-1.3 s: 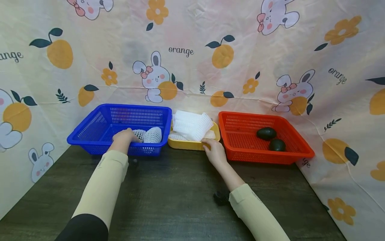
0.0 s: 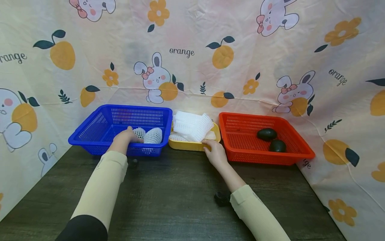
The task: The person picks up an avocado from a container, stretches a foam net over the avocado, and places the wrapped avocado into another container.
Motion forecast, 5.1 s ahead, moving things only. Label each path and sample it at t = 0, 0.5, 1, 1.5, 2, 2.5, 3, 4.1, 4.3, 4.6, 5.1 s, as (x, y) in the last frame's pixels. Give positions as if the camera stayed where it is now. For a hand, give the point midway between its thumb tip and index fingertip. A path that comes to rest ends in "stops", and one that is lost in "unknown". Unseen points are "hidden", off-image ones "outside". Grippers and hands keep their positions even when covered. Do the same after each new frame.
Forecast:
left hand: (134, 134) (136, 133) (137, 132) (142, 125) (165, 121) (183, 135) (191, 145) (189, 143) stops
right hand: (202, 145) (202, 146) (202, 146) (202, 146) (208, 143) (222, 138) (238, 136) (275, 138) (279, 140) stops

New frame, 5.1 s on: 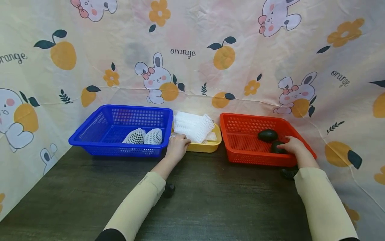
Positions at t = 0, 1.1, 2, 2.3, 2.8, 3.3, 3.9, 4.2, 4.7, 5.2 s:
dark green avocado: (278, 147) (277, 147) (278, 144) (278, 142) (276, 137) (272, 134) (262, 135) (257, 138) (248, 144) (241, 149)
right hand: (282, 142) (277, 148) (276, 141) (276, 137) (274, 131) (270, 128) (260, 130) (256, 134) (246, 140) (240, 145)

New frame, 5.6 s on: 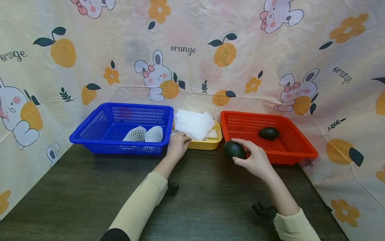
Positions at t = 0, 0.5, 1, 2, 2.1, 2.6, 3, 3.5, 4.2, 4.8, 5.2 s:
dark green avocado: (235, 151) (222, 162) (215, 170) (215, 175) stops
left hand: (191, 141) (191, 141) (191, 142) (191, 142) (191, 142) (191, 142) (191, 142) (191, 140) (195, 128) stops
right hand: (232, 149) (218, 160) (211, 170) (211, 174) (211, 173) (211, 173) (213, 172) (213, 162) (208, 130) stops

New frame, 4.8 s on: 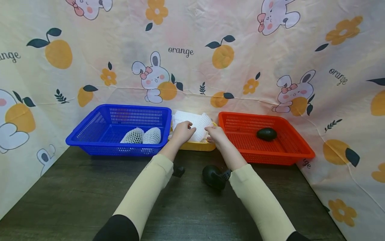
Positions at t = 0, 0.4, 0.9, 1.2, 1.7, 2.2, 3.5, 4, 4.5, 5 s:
white foam net sleeve: (200, 127) (201, 127) (201, 127) (202, 125) (202, 122) (201, 127) (197, 141) (195, 141) (196, 144) (193, 147)
left hand: (193, 127) (192, 127) (192, 129) (191, 128) (193, 128) (192, 129) (190, 140) (188, 140) (190, 143) (194, 141)
right hand: (206, 129) (207, 130) (204, 131) (204, 131) (205, 129) (205, 132) (203, 144) (208, 136) (206, 141) (201, 145)

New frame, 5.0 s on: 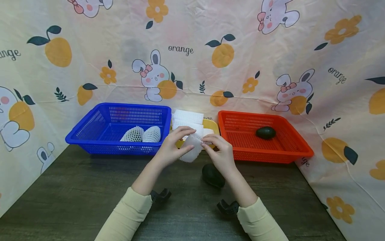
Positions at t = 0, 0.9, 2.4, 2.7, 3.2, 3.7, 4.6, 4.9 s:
white foam net sleeve: (193, 145) (196, 157) (191, 164) (188, 159) (191, 150) (187, 150) stops
left hand: (195, 139) (185, 145) (189, 140) (191, 140) (196, 146) (192, 142) (190, 144) (190, 148)
right hand: (201, 143) (203, 145) (197, 150) (198, 148) (198, 145) (198, 147) (198, 150) (198, 151)

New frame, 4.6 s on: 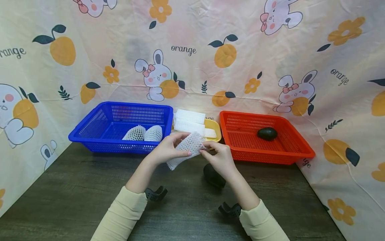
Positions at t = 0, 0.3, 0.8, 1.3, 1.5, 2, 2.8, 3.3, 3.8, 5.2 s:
dark green avocado: (214, 175) (214, 175) (214, 175) (214, 175) (214, 175) (214, 175) (213, 175) (214, 174) (217, 163) (223, 145)
left hand: (192, 144) (191, 147) (190, 151) stops
right hand: (199, 150) (199, 150) (200, 153) (208, 150) (211, 151) (211, 160) (209, 169) (209, 168) (212, 158) (223, 140)

